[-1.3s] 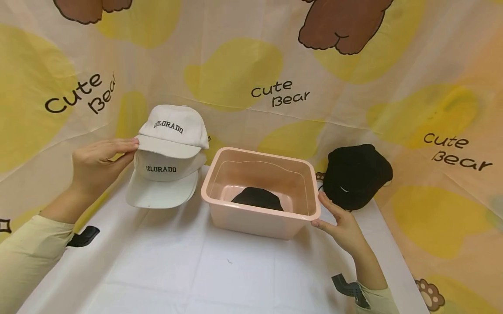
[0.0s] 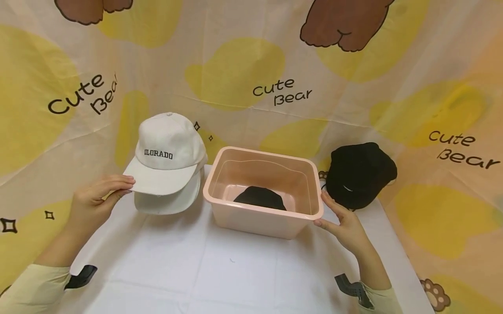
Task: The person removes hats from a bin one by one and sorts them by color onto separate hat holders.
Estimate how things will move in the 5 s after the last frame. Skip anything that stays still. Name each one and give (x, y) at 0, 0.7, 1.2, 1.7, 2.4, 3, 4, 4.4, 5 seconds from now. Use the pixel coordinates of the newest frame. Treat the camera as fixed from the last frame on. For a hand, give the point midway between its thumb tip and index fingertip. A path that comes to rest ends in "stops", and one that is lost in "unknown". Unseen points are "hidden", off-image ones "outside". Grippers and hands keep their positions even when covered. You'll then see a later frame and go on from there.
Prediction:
left hand: (127, 189) (133, 196) (145, 184) (182, 187) (206, 194) stops

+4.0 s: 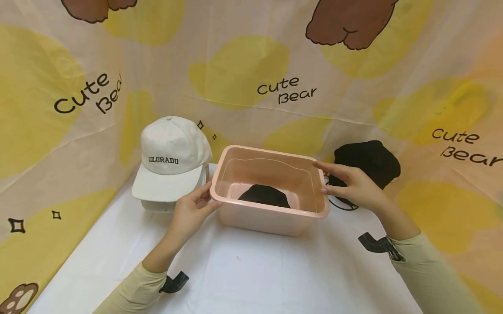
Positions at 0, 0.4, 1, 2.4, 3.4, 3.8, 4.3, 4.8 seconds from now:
plain black baseball cap: (264, 196) (264, 196) (264, 196) (260, 196) (272, 188) (277, 176) (281, 166) (301, 141)
right hand: (316, 178) (304, 166) (274, 173) (263, 205) (280, 172) (291, 159) (308, 148) (343, 132)

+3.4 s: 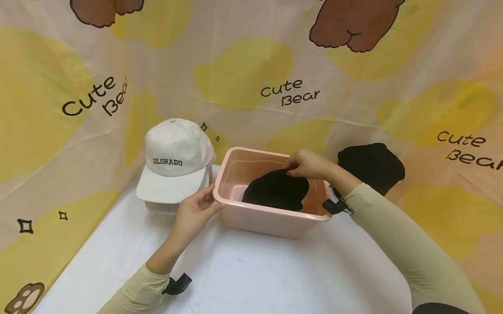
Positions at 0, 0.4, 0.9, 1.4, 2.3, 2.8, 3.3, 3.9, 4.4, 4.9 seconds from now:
plain black baseball cap: (275, 190) (279, 177) (284, 168) (305, 144) (361, 118) (375, 118) (376, 129) (372, 147) (371, 162) (370, 167)
right hand: (283, 174) (294, 161) (311, 150) (346, 135) (400, 118) (408, 120) (406, 143) (394, 168) (389, 193) (381, 203)

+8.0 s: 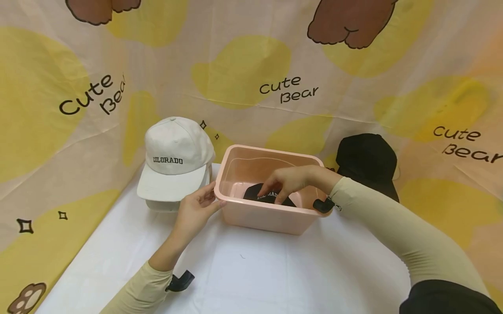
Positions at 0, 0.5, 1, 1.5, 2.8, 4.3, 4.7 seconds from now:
black COLORADO baseball cap: (266, 195) (266, 195) (265, 196) (264, 195) (280, 170) (377, 102) (388, 104)
right hand: (264, 202) (264, 206) (263, 208) (265, 203) (306, 145) (424, 94) (432, 99)

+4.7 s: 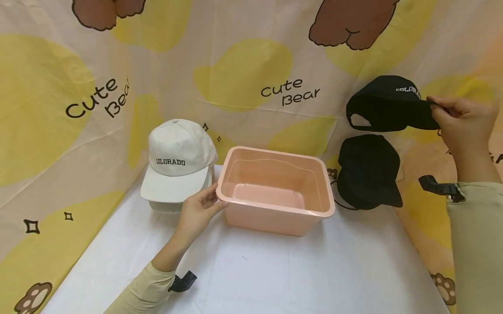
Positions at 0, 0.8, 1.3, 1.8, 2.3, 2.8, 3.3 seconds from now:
black COLORADO baseball cap: (389, 105) (376, 133) (371, 140) (371, 154) (369, 162) stops
right hand: (432, 100) (408, 139) (403, 156) (402, 171) (392, 188) (390, 192) (390, 194)

